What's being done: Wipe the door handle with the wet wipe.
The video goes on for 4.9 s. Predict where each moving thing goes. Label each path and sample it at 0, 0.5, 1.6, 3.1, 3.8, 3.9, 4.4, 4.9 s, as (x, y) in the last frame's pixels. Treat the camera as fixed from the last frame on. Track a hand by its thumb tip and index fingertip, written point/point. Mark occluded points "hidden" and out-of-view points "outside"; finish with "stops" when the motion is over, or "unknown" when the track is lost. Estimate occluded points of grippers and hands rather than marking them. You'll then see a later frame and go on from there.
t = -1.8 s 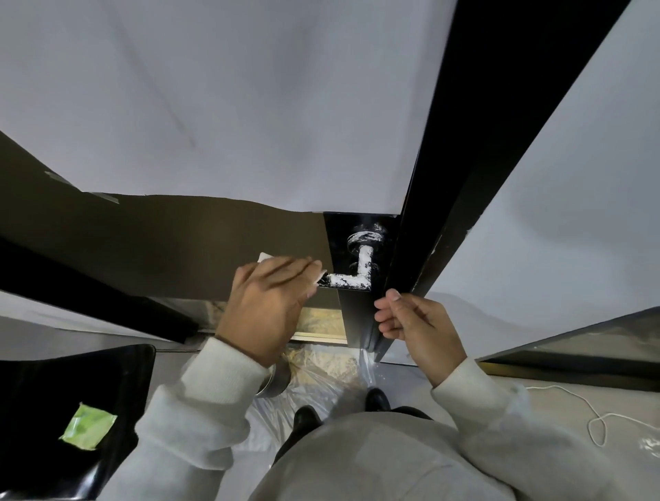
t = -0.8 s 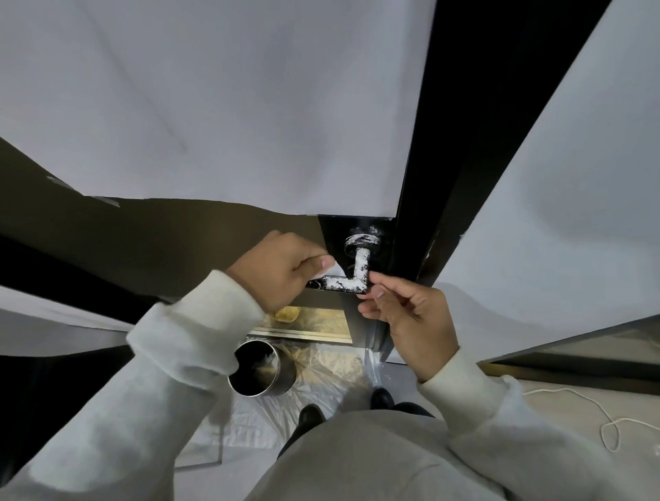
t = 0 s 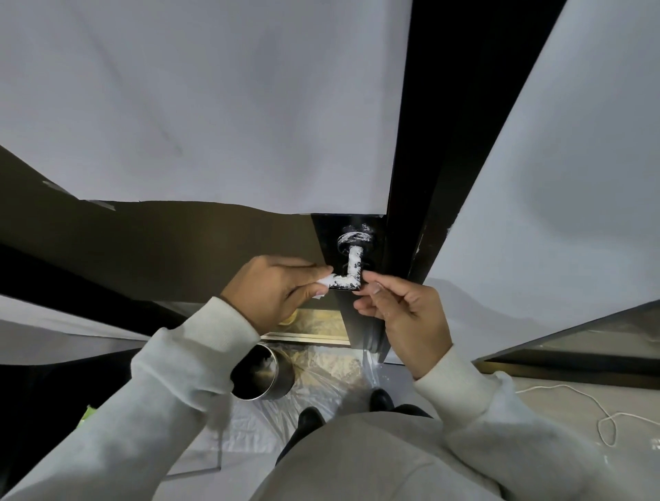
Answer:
white wet wipe: (324, 283) (326, 281) (248, 295) (392, 301) (331, 289) (332, 289) (328, 283) (321, 286)
left hand: (328, 283)/(331, 269) (324, 288)/(329, 278) (246, 294)/(263, 284) (297, 319)/(298, 292) (279, 304)/(287, 263) (279, 299)/(296, 261) (297, 292)/(309, 287) (289, 293)/(303, 290)
right hand: (373, 288)/(364, 270) (363, 292)/(363, 276) (352, 321)/(347, 311) (388, 288)/(396, 304) (357, 292)/(344, 270) (348, 289)/(342, 270) (341, 289)/(333, 275) (332, 293)/(324, 277)

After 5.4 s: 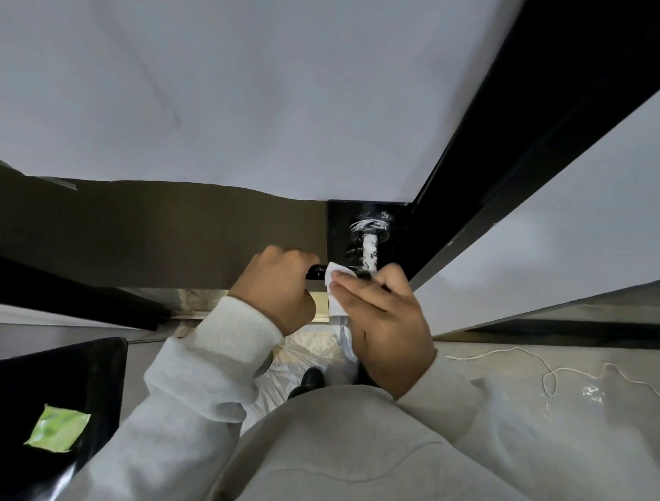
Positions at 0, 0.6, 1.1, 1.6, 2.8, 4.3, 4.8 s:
white wet wipe: (336, 283) (346, 281) (360, 288) (369, 282) (371, 296) (380, 307) (353, 296)
left hand: (294, 286)/(312, 283) (295, 284)/(311, 282) (320, 284)/(314, 278) (317, 287)/(316, 276) (305, 288)/(326, 253) (293, 289)/(317, 274) (294, 292)/(314, 276)
right hand: (352, 282)/(339, 272) (369, 275)/(353, 263) (386, 285)/(365, 276) (384, 279)/(364, 271) (373, 299)/(361, 289) (367, 295)/(359, 285) (349, 284)/(353, 251)

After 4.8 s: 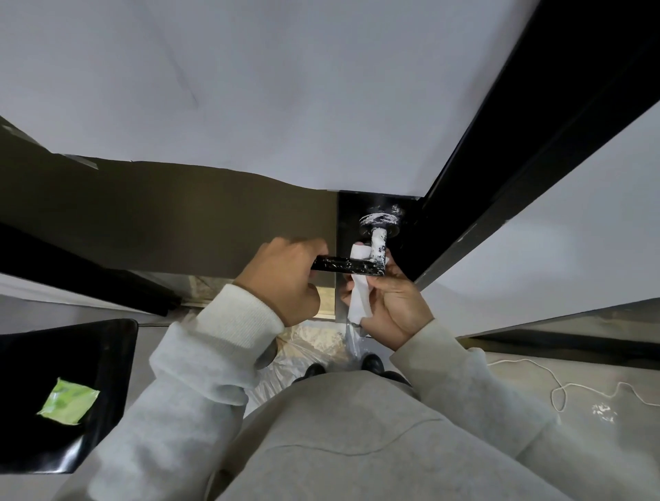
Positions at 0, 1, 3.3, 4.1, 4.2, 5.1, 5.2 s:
white wet wipe: (359, 289) (404, 291) (389, 286) (372, 251) (375, 286) (376, 284) (378, 282)
right hand: (355, 277)/(362, 244) (410, 287)/(405, 274) (403, 275)/(400, 263) (383, 262)/(377, 270) (380, 259)/(377, 270) (372, 247)/(374, 254) (375, 247)/(368, 253)

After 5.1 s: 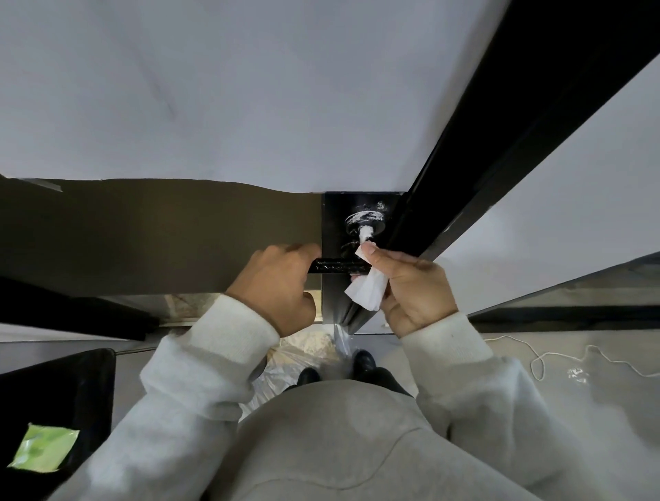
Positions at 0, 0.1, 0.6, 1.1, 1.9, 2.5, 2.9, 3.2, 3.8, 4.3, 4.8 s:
white wet wipe: (368, 281) (370, 279) (359, 288) (364, 285) (359, 261) (363, 259) (362, 240) (362, 238) (362, 239) (357, 240) (365, 249)
right hand: (361, 246)/(362, 252) (364, 245)/(357, 252) (353, 249)/(358, 273) (356, 245)/(345, 253) (372, 261)/(365, 261) (376, 253)/(368, 255) (379, 250)/(365, 240) (382, 251)/(366, 238) (369, 236)/(364, 247) (357, 227)/(357, 234) (358, 242)/(373, 255)

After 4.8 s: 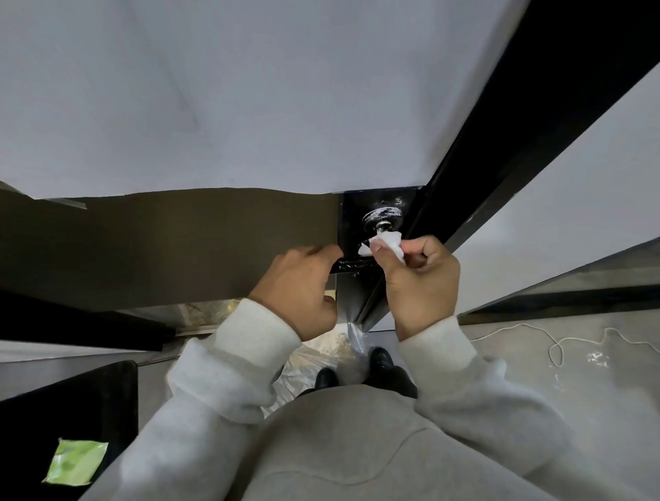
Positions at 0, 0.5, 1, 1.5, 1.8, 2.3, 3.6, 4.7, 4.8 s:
white wet wipe: (385, 245) (380, 248) (383, 241) (379, 239) (379, 241) (372, 238) (391, 247) (406, 253) (400, 247)
right hand: (377, 239)/(393, 251) (374, 240)/(386, 246) (377, 236)/(404, 249) (370, 219)/(388, 239) (390, 237)/(390, 230) (383, 226)/(385, 236) (391, 236)/(380, 235) (410, 256)/(392, 250) (399, 246)/(387, 243)

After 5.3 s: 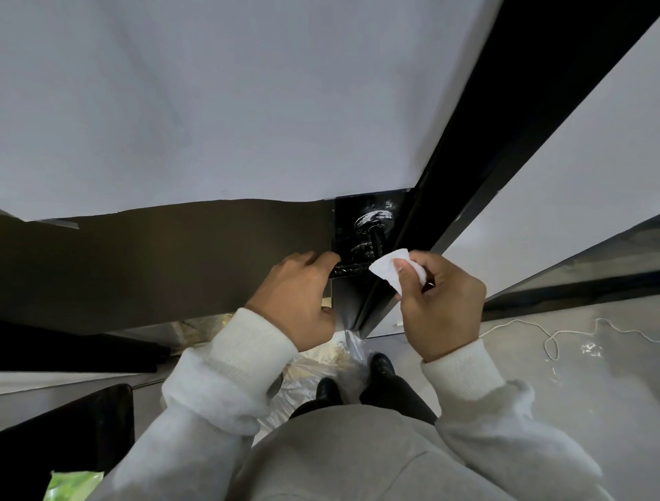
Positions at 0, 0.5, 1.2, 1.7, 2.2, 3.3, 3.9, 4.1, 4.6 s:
white wet wipe: (394, 269) (372, 236) (357, 222) (379, 225) (353, 239) (331, 238) (388, 233) (394, 235) hidden
left hand: (326, 300)/(344, 252) (320, 302)/(336, 264) (322, 302)/(340, 259) (321, 302)/(340, 258) (322, 304)/(336, 267) (318, 297)/(331, 268) (319, 300)/(332, 269) (319, 299)/(332, 273) (321, 300)/(334, 264)
right hand: (405, 257)/(401, 262) (381, 226)/(393, 221) (357, 225)/(361, 232) (367, 207)/(382, 227) (342, 225)/(348, 242) (339, 234)/(341, 239) (403, 228)/(403, 225) (393, 237)/(402, 229) (375, 250)/(369, 257)

